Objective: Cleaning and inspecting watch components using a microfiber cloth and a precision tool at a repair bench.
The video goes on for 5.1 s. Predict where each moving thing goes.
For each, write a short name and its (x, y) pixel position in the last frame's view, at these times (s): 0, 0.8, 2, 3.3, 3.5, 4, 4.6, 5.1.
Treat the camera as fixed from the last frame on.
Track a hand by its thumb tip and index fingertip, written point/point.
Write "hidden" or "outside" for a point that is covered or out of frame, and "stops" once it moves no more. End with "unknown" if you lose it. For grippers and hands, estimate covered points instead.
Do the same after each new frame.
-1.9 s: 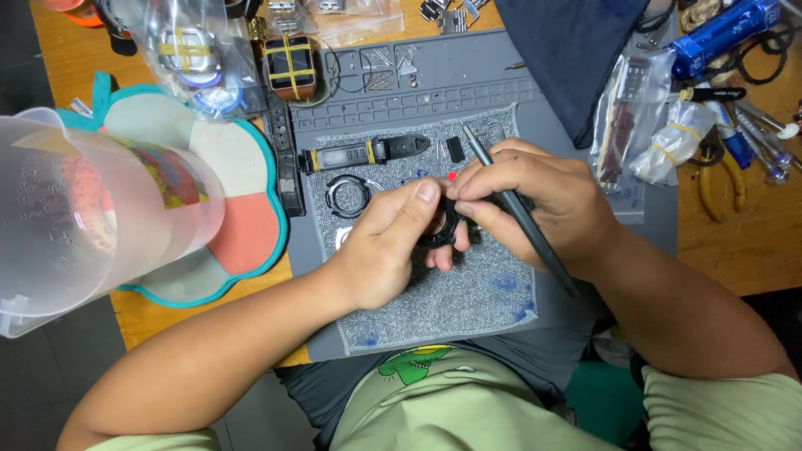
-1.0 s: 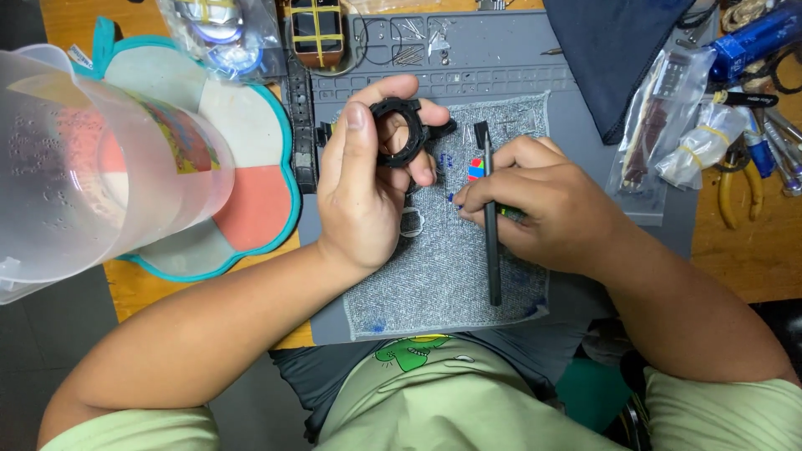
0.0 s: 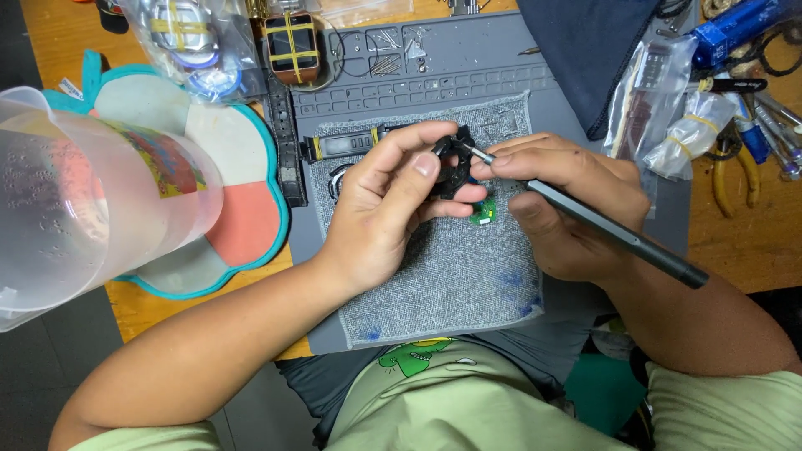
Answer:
black watch case: (450, 165) (463, 178) (463, 180) (465, 178) (464, 179) (459, 187) (373, 128) (431, 145)
dark gray precision screwdriver: (591, 218) (605, 222) (614, 209) (575, 257) (588, 206) (551, 200) (479, 238) (593, 181)
left hand: (430, 162)/(453, 129) (453, 202)/(480, 152) (454, 203)/(478, 154) (464, 204)/(474, 149) (453, 193)/(478, 144) (432, 183)/(480, 190) (342, 125)/(378, 80) (433, 181)/(423, 101)
right hand: (517, 201)/(498, 166) (515, 186)/(509, 181) (513, 184)/(513, 174) (497, 198)/(497, 198) (541, 165)/(522, 149) (488, 162)/(502, 169) (448, 210)/(444, 228) (545, 163)/(522, 115)

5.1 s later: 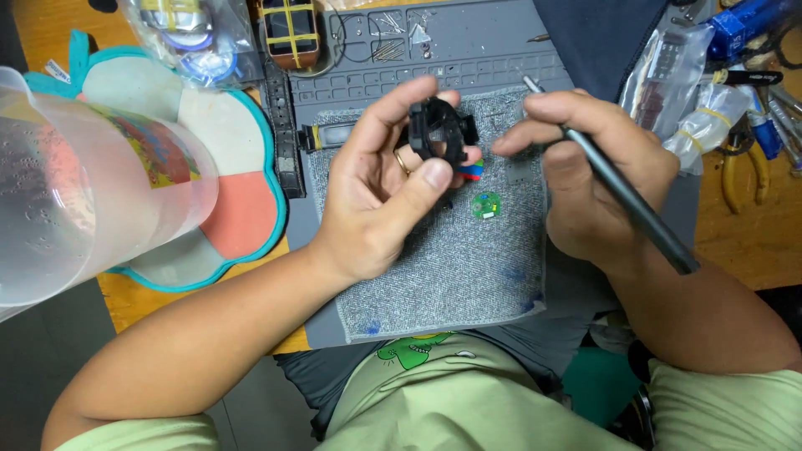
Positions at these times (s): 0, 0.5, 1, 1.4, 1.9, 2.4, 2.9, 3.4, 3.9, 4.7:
black watch case: (436, 135) (463, 161) (465, 161) (464, 162) (467, 160) (465, 161) (466, 159) (465, 162) (465, 159) (461, 170)
dark gray precision screwdriver: (609, 175) (627, 210) (610, 214) (605, 218) (598, 223) (601, 219) (594, 225) (573, 243) (596, 241) (579, 172)
left hand: (438, 173)/(428, 88) (470, 206)/(464, 117) (470, 201)/(467, 114) (467, 203)/(467, 117) (470, 198)/(470, 117) (469, 199)/(468, 118) (471, 196)/(470, 116) (474, 199)/(469, 123) (466, 194)/(466, 123) (449, 190)/(483, 131)
right hand: (559, 155)/(533, 104) (537, 186)/(526, 167) (523, 183)/(516, 168) (527, 178)/(515, 173) (516, 182)/(513, 173) (522, 183)/(513, 173) (513, 177)/(508, 176) (494, 193)/(501, 181) (513, 194)/(507, 186) (494, 157)/(514, 136)

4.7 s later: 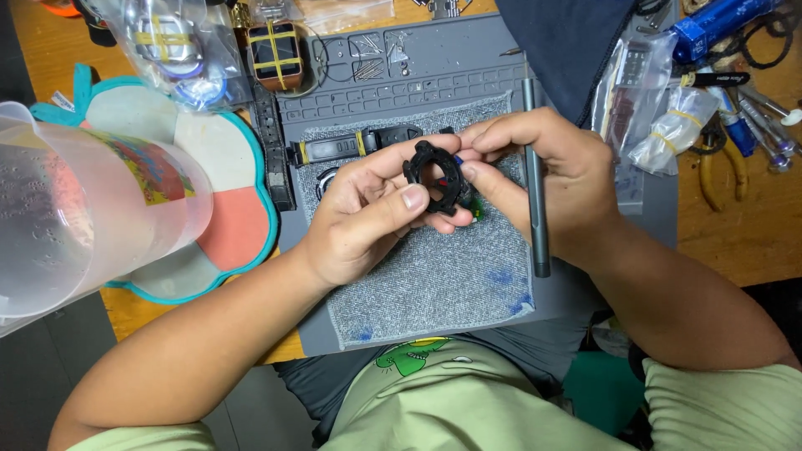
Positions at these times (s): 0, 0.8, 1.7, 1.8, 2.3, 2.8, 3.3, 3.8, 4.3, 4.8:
black watch case: (434, 178) (431, 174) (340, 130) (348, 130) (386, 161) (405, 165) (419, 173) (420, 174) (439, 158) (450, 164)
dark gray precision screwdriver: (535, 175) (518, 178) (460, 215) (482, 193) (567, 131) (551, 155) stops
navy microfiber cloth: (564, 48) (564, 48) (564, 48) (564, 48) (564, 48) (564, 48) (564, 48) outside (479, 86) (463, 84)
tiny blue watch button: (459, 160) (454, 163) (429, 212) (429, 212) (429, 212) hidden hidden hidden hidden hidden
left hand: (421, 196)/(454, 140) (416, 177)/(452, 141) (293, 132)/(372, 89) (316, 137)/(366, 84) (361, 180)/(416, 130) (406, 192)/(415, 130) (422, 200)/(427, 139) (421, 205)/(431, 141) (436, 188)/(429, 113) (454, 192)/(454, 111)
right hand: (466, 164)/(481, 144) (458, 164)/(468, 159) (438, 218)/(443, 220) (459, 185)/(463, 184) (598, 140)/(561, 142) (786, 54)/(752, 24) (634, 113)/(632, 91) outside (484, 148)/(475, 154) (474, 149)/(475, 124)

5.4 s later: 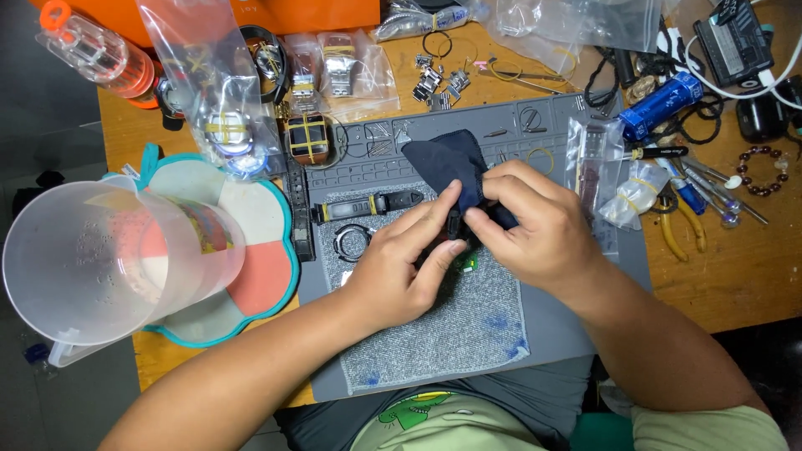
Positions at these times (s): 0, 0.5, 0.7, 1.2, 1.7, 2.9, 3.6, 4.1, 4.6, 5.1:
black watch case: (454, 223) (461, 230) (455, 224) (453, 222) (464, 229) (469, 241) (457, 245) (456, 237) (455, 229) (462, 241)
navy microfiber cloth: (452, 167) (461, 165) (457, 165) (458, 167) (456, 167) (447, 180) (446, 188) (436, 181) stops
left hand: (457, 241)/(456, 181) (459, 247)/(465, 191) (454, 239)/(456, 183) (449, 236)/(452, 180) (451, 244)/(444, 198) (470, 265)/(452, 217) (467, 260)/(457, 225) (454, 244)/(446, 197) (460, 255)/(453, 209) (469, 268)/(461, 220)
right hand: (468, 201)/(477, 199) (482, 199)/(485, 207) (473, 199)/(480, 206) (478, 196)/(464, 211) (486, 196)/(472, 207) (496, 207)/(478, 200) (471, 217)/(468, 209) (476, 221)/(472, 201) (466, 208)/(472, 195) (459, 239)/(460, 194)

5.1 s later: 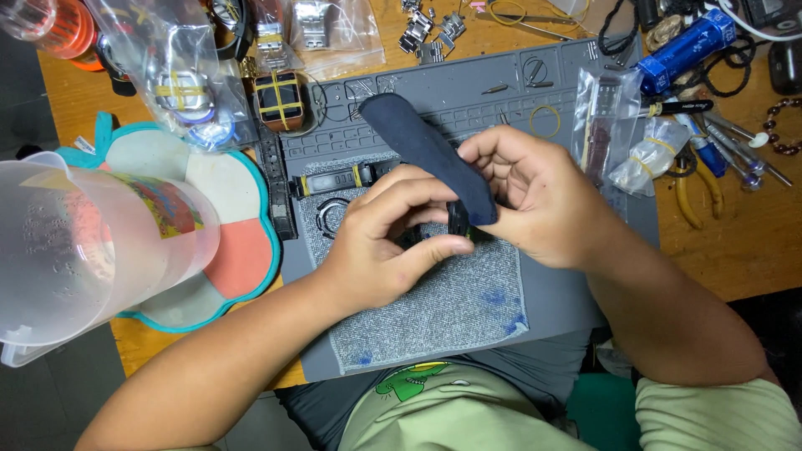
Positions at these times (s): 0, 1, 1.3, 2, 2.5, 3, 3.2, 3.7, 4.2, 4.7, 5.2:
black watch case: (459, 219) (450, 205) (426, 172) (436, 210) (449, 212) (455, 215) (446, 212) (429, 185) (433, 174) (442, 210) (452, 238)
navy microfiber cloth: (432, 150) (445, 143) (486, 127) (448, 182) (464, 171) (464, 170) (466, 166) (503, 147) (458, 160) (452, 186) (450, 193)
left hand: (467, 250)/(458, 195) (461, 243)/(442, 174) (430, 206)/(418, 136) (451, 242)/(436, 175) (454, 228)/(454, 183) (455, 232)/(460, 190) (459, 238)/(448, 169) (432, 221)/(422, 144) (409, 189)/(425, 151) (420, 199)/(451, 196) (442, 220)/(426, 252)
right hand: (457, 215)/(457, 163) (474, 186)/(464, 175) (511, 143)/(500, 130) (471, 215)/(464, 236) (474, 198)/(462, 212) (476, 211)/(461, 215) (485, 183)/(482, 156) (545, 134)/(553, 119) (496, 173)/(487, 153) (474, 208)/(473, 194) (467, 212)/(460, 199)

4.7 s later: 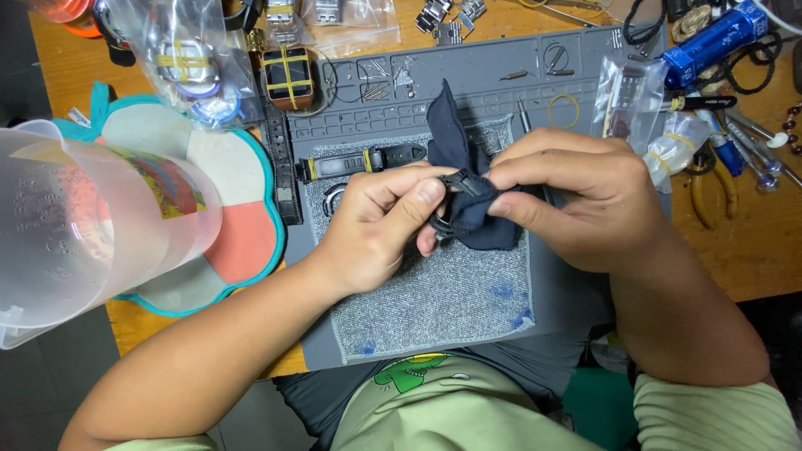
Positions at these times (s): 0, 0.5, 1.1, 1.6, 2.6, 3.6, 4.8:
black watch case: (456, 200) (465, 230) (463, 188) (443, 195) (449, 207) (456, 202) hidden
navy microfiber cloth: (469, 175) (466, 182) (468, 157) (476, 170) (473, 170) (479, 208) (422, 147)
left hand: (435, 188)/(466, 186) (456, 211)/(437, 243) (437, 183)/(447, 197) (433, 193)/(433, 216) (450, 209)/(450, 208) (467, 233)/(441, 193) (453, 226)/(391, 130)
right hand: (491, 199)/(491, 184) (483, 203)/(476, 189) (499, 163)/(498, 139) (490, 172)/(494, 146) (475, 181)/(480, 169) (500, 198)/(499, 183) (457, 241)/(454, 222)

